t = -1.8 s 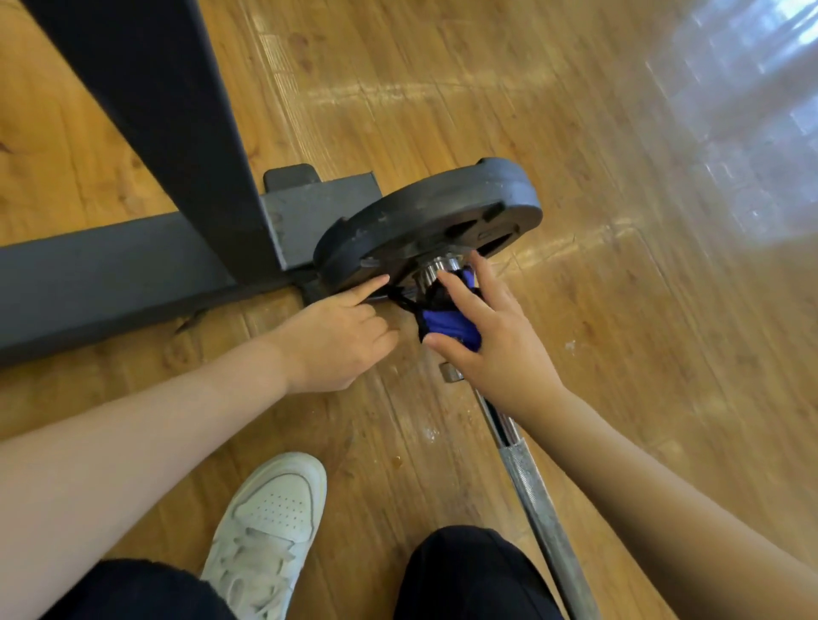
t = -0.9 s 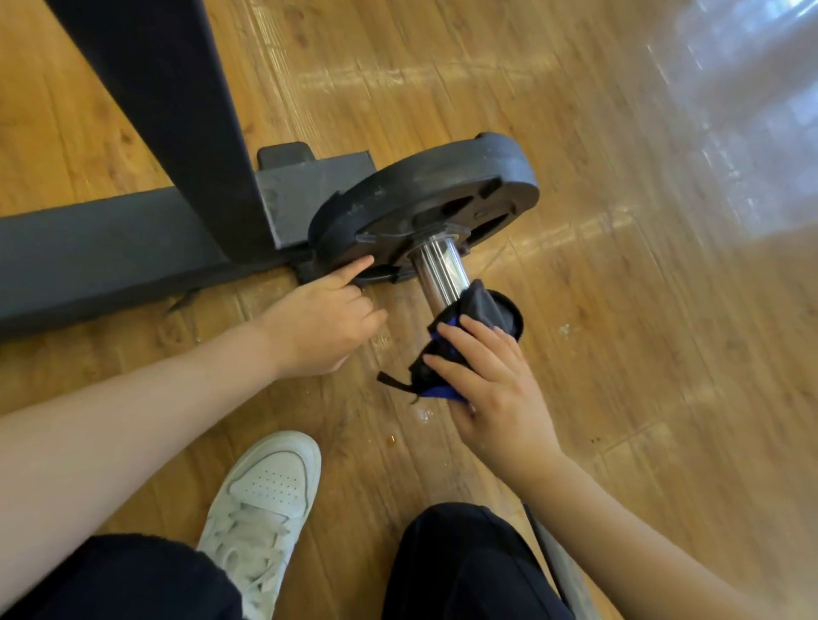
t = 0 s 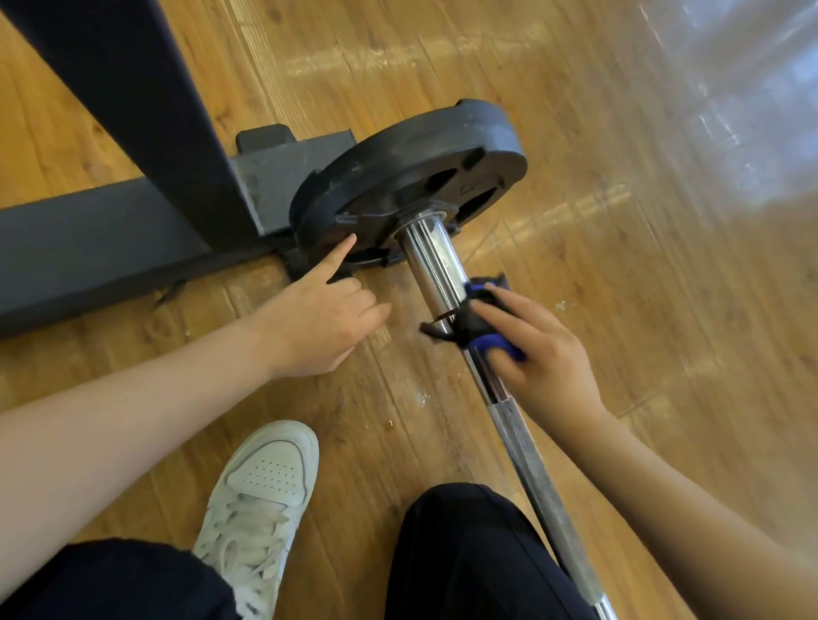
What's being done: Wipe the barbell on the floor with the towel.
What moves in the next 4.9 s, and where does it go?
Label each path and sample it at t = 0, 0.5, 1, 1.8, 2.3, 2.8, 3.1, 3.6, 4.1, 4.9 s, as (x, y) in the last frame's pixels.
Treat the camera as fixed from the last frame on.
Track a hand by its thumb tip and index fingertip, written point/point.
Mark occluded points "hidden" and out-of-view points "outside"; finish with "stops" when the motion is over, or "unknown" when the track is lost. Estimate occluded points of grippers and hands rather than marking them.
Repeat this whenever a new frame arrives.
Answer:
blue and black towel: (483, 320) (496, 370) (564, 178) (431, 96) (411, 141) (387, 107) (426, 143) (413, 115) (409, 136) (441, 124)
left hand: (344, 332)/(377, 303) (343, 327)/(375, 299) (402, 212)/(416, 107) (362, 107)/(313, 55) (359, 180)/(306, 108) (371, 206)/(333, 136) (363, 213)/(329, 134) (354, 215)/(328, 133) (351, 217)/(328, 131) (342, 199)/(328, 132)
right hand: (490, 337)/(474, 304) (498, 381)/(485, 353) (569, 200)/(562, 145) (444, 96)/(421, 98) (417, 151)/(381, 153) (406, 99)/(370, 104) (449, 142)/(421, 148) (429, 106)/(391, 113) (422, 124)/(393, 135) (438, 101)/(417, 133)

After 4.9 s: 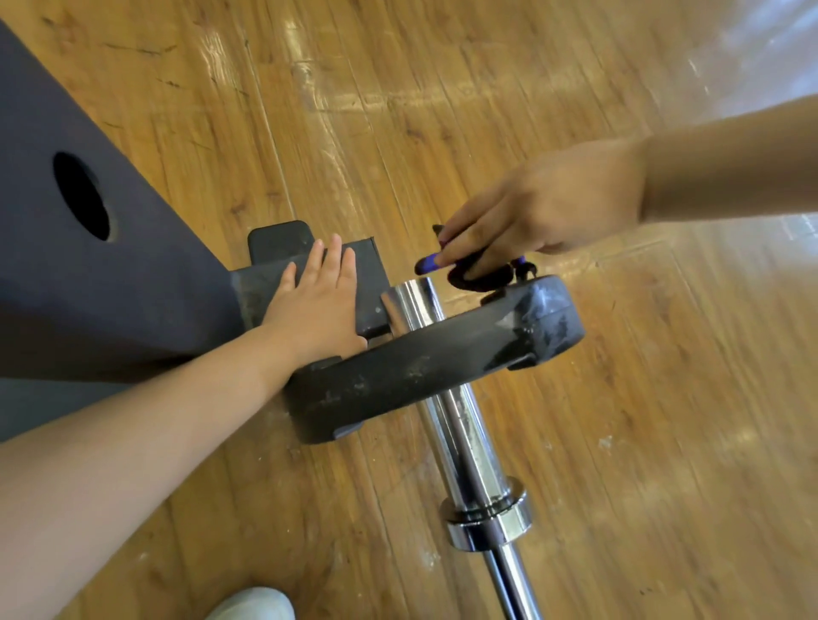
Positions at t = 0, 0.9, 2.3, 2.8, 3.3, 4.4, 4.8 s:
blue and black towel: (476, 265) (413, 296) hidden hidden (401, 291) (514, 388) (543, 363)
right hand: (474, 239)/(446, 271) (415, 331)/(373, 308) unknown

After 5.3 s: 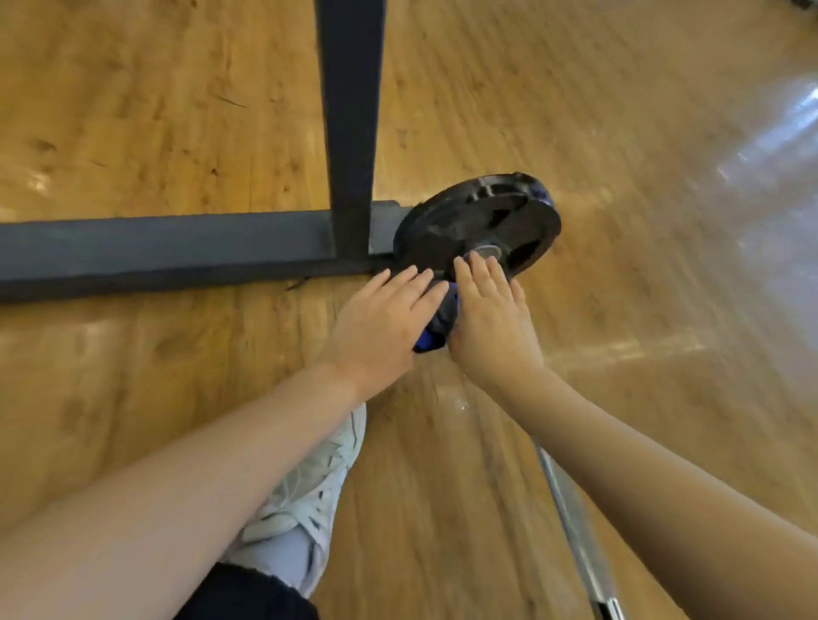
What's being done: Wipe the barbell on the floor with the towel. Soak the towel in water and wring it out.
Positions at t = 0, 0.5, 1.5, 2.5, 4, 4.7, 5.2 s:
blue and black towel: (435, 320) (242, 369) outside outside outside outside outside
left hand: (408, 329)/(444, 270) (226, 370)/(248, 296) outside outside outside outside outside
right hand: (451, 314)/(461, 246) (259, 368)/(245, 273) outside outside outside outside outside

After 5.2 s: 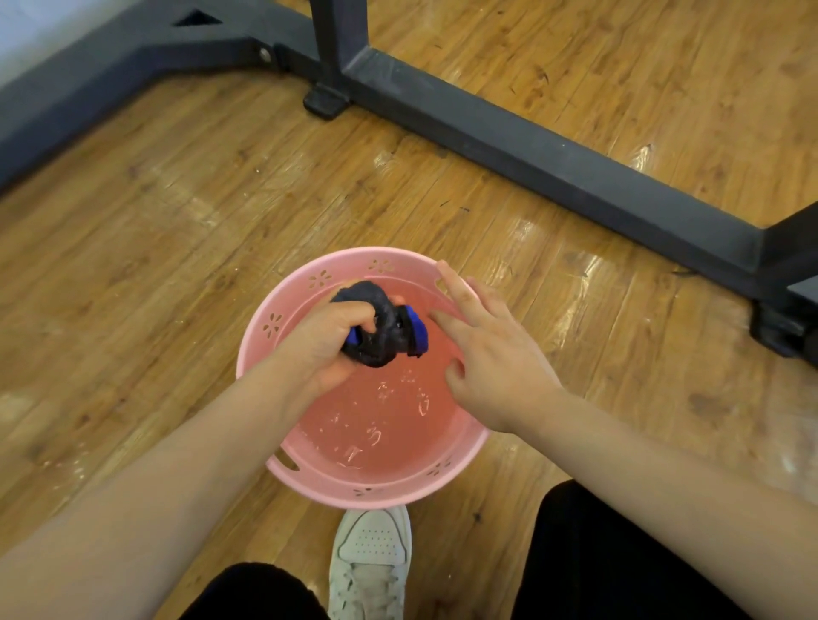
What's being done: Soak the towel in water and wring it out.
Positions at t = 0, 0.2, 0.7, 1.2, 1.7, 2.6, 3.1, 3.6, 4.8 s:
blue and black towel: (380, 327) (368, 332) (370, 342) (399, 341) (425, 355) (374, 335) (389, 347) (384, 338) (414, 370)
left hand: (377, 330)/(395, 311) (356, 330)/(374, 307) (385, 253)/(371, 312) (414, 267)/(399, 306) (467, 374)/(450, 352) (388, 252)/(398, 312) (413, 279)/(397, 325) (422, 299)/(412, 302) (433, 341)/(437, 340)
right hand: (447, 357)/(422, 302) (445, 356)/(424, 303) (445, 353)/(424, 308) (416, 357)/(424, 306) (423, 363)/(441, 273) (432, 359)/(435, 282) (437, 358)/(430, 290) (443, 358)/(428, 297) (406, 360)/(421, 318)

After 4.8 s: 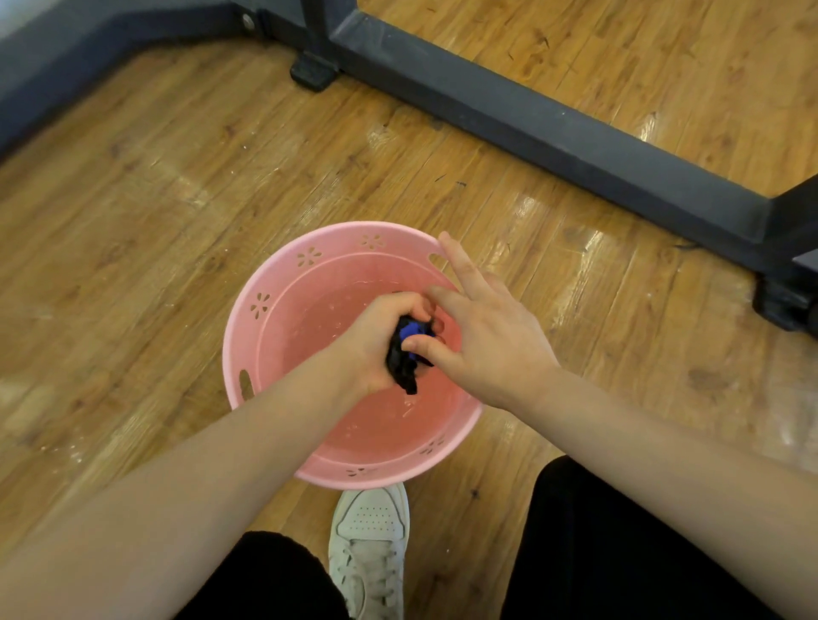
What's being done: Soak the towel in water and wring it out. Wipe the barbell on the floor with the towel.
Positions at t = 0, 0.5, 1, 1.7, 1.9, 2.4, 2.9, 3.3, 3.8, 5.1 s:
blue and black towel: (406, 349) (399, 341) (378, 317) (377, 290) (471, 280) (682, 362) outside outside outside outside
left hand: (426, 319)/(430, 317) (433, 274)/(426, 315) (405, 258)/(380, 280) (397, 223)/(390, 252) (509, 231)/(487, 255) (690, 361)/(740, 329) outside outside outside outside
right hand: (397, 338)/(413, 295) (406, 327)/(429, 247) (434, 330)/(433, 243) (414, 339)/(424, 244) (455, 311)/(493, 213) (704, 394)/(764, 322) outside outside outside outside

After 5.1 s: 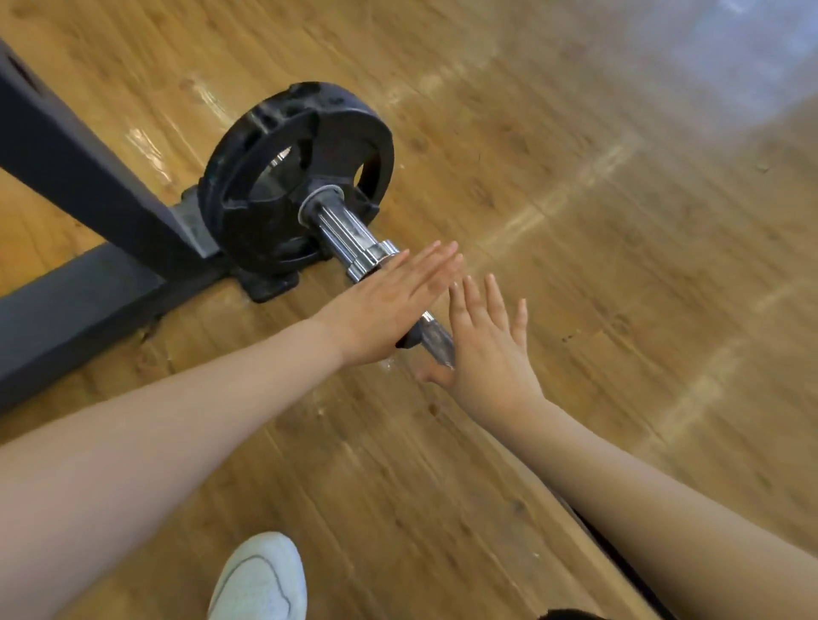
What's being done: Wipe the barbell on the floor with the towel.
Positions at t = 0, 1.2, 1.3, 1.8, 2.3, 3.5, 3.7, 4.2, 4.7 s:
blue and black towel: (412, 335) (418, 318) (434, 344) (415, 317) (437, 359) (434, 389) (449, 397) (442, 396) (437, 397)
left hand: (408, 317)/(454, 250) (416, 352)/(418, 253) (412, 347)/(421, 249) (399, 320)/(416, 252) (386, 336)/(419, 271) (389, 339)/(414, 273) (389, 335)/(414, 274) (384, 322)/(416, 278) (419, 294)/(446, 270)
right hand: (412, 355)/(459, 267) (454, 323)/(452, 305) (483, 328)/(471, 313) (413, 343)/(425, 305) (444, 355)/(440, 334) (459, 381)/(430, 345) (464, 368)/(438, 337) (459, 367)/(431, 337) (462, 392)/(433, 352)

